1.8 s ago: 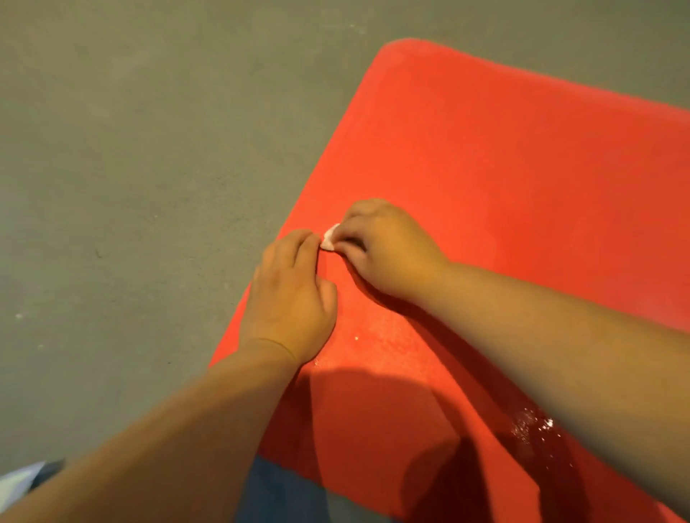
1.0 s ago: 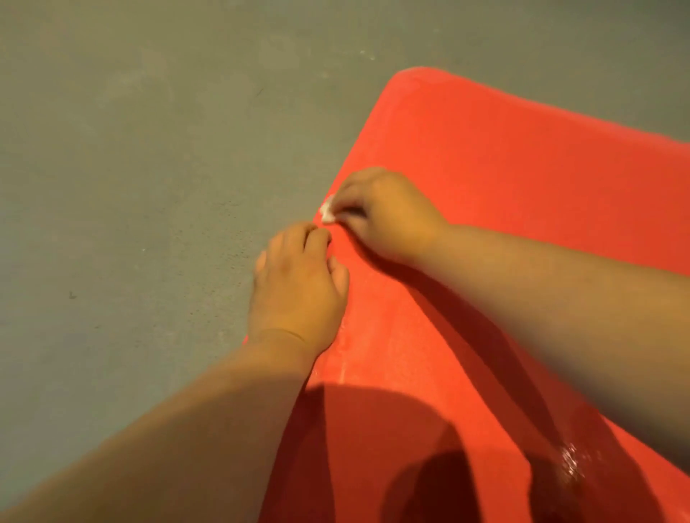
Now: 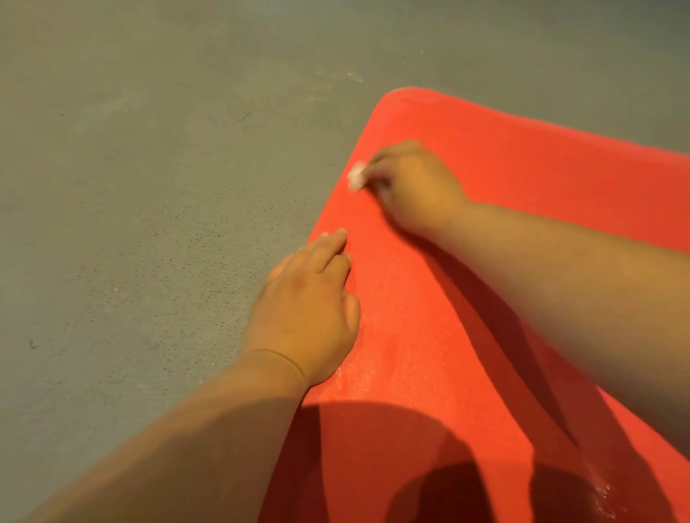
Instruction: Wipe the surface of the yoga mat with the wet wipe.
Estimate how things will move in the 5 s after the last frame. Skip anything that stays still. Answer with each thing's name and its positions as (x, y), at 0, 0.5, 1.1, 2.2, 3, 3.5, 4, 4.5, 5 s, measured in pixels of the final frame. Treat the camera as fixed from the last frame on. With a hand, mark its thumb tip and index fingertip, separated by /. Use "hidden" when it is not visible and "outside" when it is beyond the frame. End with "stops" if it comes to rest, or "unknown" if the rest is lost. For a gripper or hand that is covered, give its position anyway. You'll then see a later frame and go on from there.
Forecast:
crumpled white wet wipe: (356, 176) (470, 165) (440, 225) (485, 187) (452, 169) (475, 126) (494, 114) (479, 103) (412, 102)
left hand: (345, 289)/(346, 264) (365, 264)/(355, 261) (376, 253)/(367, 215) (375, 244)/(369, 219) (388, 196)/(385, 177) stops
right hand: (377, 179)/(360, 178) (488, 175)/(463, 162) (465, 241)/(443, 236) (518, 190)/(494, 181) (472, 168)/(463, 164) (476, 121)/(485, 130) (503, 111)/(515, 127) (482, 105)/(491, 114) (416, 102)/(425, 109)

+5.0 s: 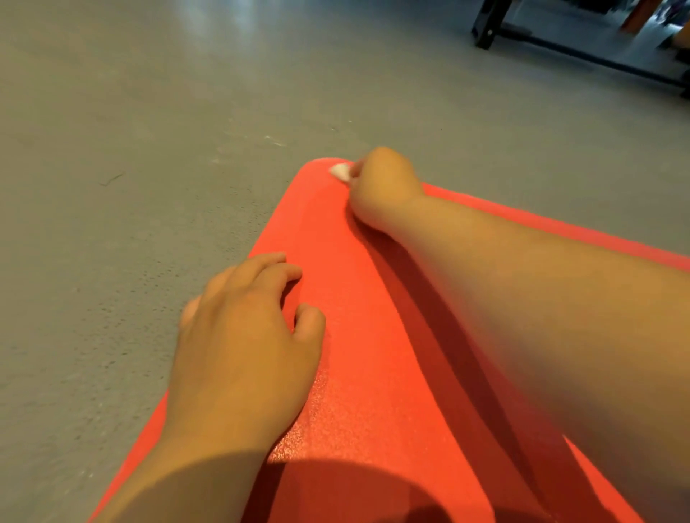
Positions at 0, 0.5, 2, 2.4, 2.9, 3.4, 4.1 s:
crumpled white wet wipe: (341, 171) (302, 163) (344, 273) (405, 337) outside outside hidden
left hand: (307, 305)/(303, 265) (306, 301)/(305, 271) (283, 316)/(312, 298) (320, 506)/(330, 394) unknown
right hand: (346, 173)/(357, 180) (322, 166)/(324, 169) (365, 287)/(339, 279) (429, 360)/(389, 335) outside unknown

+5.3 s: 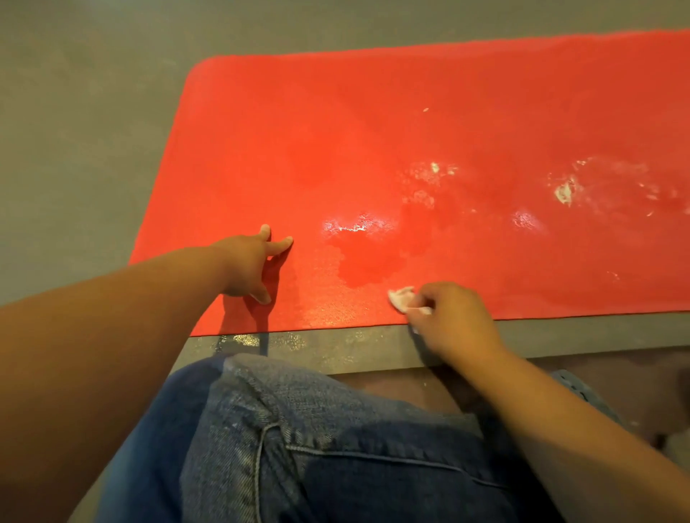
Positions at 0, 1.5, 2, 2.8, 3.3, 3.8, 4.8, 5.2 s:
crumpled white wet wipe: (403, 300) (425, 280) (431, 304) (359, 278) (330, 299) (334, 240) (365, 242) (364, 214)
left hand: (268, 301)/(292, 231) (310, 310)/(291, 270) (430, 294)/(422, 294) (363, 278)/(356, 275) (330, 300)/(324, 295) (332, 237)/(318, 234) (366, 235)/(355, 236) (359, 207)/(357, 206)
right hand: (415, 310)/(411, 310) (434, 296)/(429, 278) (499, 295)/(488, 279) (488, 314)/(473, 305) stops

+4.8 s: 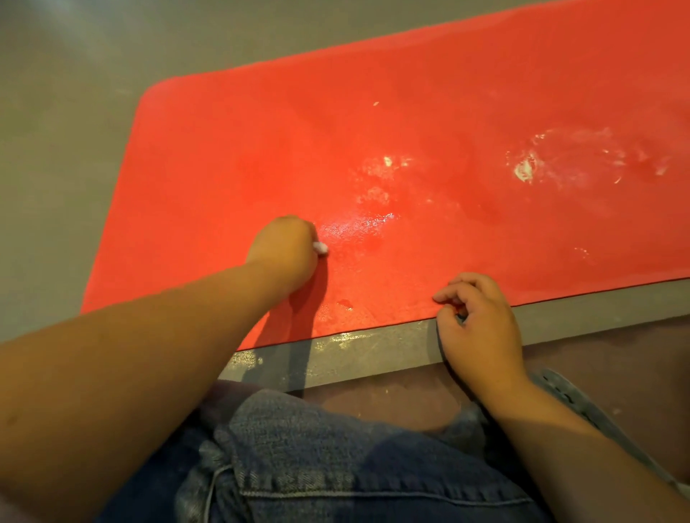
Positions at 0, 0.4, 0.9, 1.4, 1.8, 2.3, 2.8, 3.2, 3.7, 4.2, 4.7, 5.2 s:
crumpled white wet wipe: (320, 248) (317, 219) (326, 209) (335, 217) (339, 203) (354, 203) (356, 203) (402, 299) (392, 302) (383, 304) (335, 307) (516, 290)
left hand: (319, 241)/(311, 243) (310, 213)/(310, 211) (322, 206)/(325, 204) (327, 209)/(329, 210) (336, 204)/(334, 206) (356, 204)/(354, 206) (350, 204)/(351, 208) (372, 297)/(397, 297) (296, 319)/(315, 243) (297, 320)/(318, 241) (274, 302)/(315, 240) (277, 305)/(316, 239)
right hand: (448, 307)/(434, 304) (448, 308)/(434, 305) (448, 306)/(433, 303) (449, 308)/(435, 304) (447, 307)/(433, 303) (447, 308)/(432, 305) (447, 308)/(432, 304) (426, 298)/(418, 275) (350, 282)/(348, 280) (383, 304)/(378, 302) (341, 302)/(334, 295) (517, 288)/(513, 286)

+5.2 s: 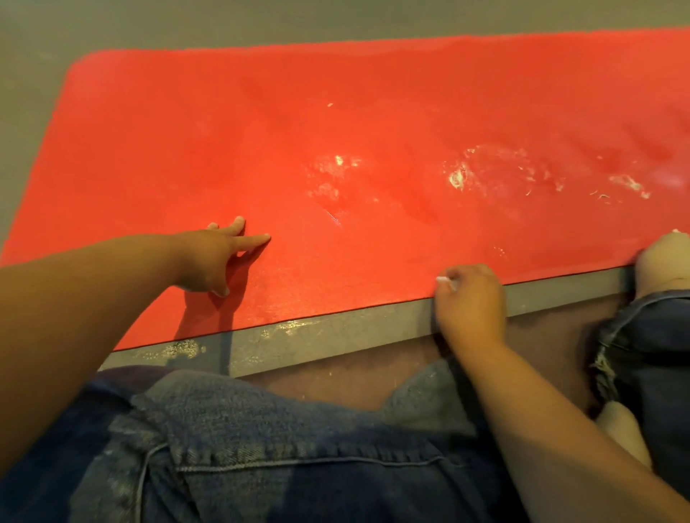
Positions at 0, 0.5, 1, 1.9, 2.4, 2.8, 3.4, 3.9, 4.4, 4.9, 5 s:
crumpled white wet wipe: (445, 281) (413, 262) (363, 248) (223, 292) (272, 269) (267, 246) (367, 173) (356, 166) (315, 165) (294, 186) (317, 175)
left hand: (223, 294)/(266, 230) (196, 249)/(183, 213) (182, 244)/(179, 217) (178, 245)/(179, 219) (203, 228)/(181, 205) stops
right hand: (446, 280)/(444, 278) (413, 258)/(411, 257) (356, 245)/(352, 242) (233, 289)/(220, 285) (273, 263)/(275, 266) (278, 258)/(269, 253) (369, 173)/(364, 171) (361, 168)/(356, 164) (320, 167)/(317, 169) (304, 194)/(294, 192) (331, 174)/(319, 173)

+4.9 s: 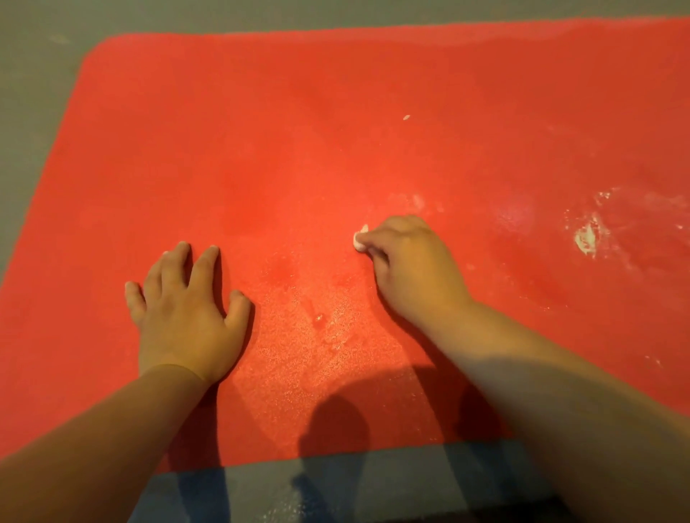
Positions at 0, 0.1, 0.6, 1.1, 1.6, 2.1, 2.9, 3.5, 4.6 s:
crumpled white wet wipe: (360, 238) (391, 221) (433, 190) (413, 185) (383, 209) (396, 225) (356, 236) (344, 283) (287, 210)
left hand: (236, 292)/(210, 252) (235, 292)/(211, 251) (237, 292)/(212, 250) (235, 291)/(209, 250) (236, 292)/(211, 251) (236, 291)/(210, 251) (235, 291)/(210, 249) (233, 292)/(208, 250) (179, 265)/(171, 222)
right hand: (374, 251)/(359, 245) (411, 223)/(393, 219) (438, 186)/(437, 185) (418, 180)/(418, 184) (391, 214)/(384, 209) (409, 234)/(399, 232) (365, 252)/(357, 247) (363, 295)/(352, 293) (305, 218)/(291, 214)

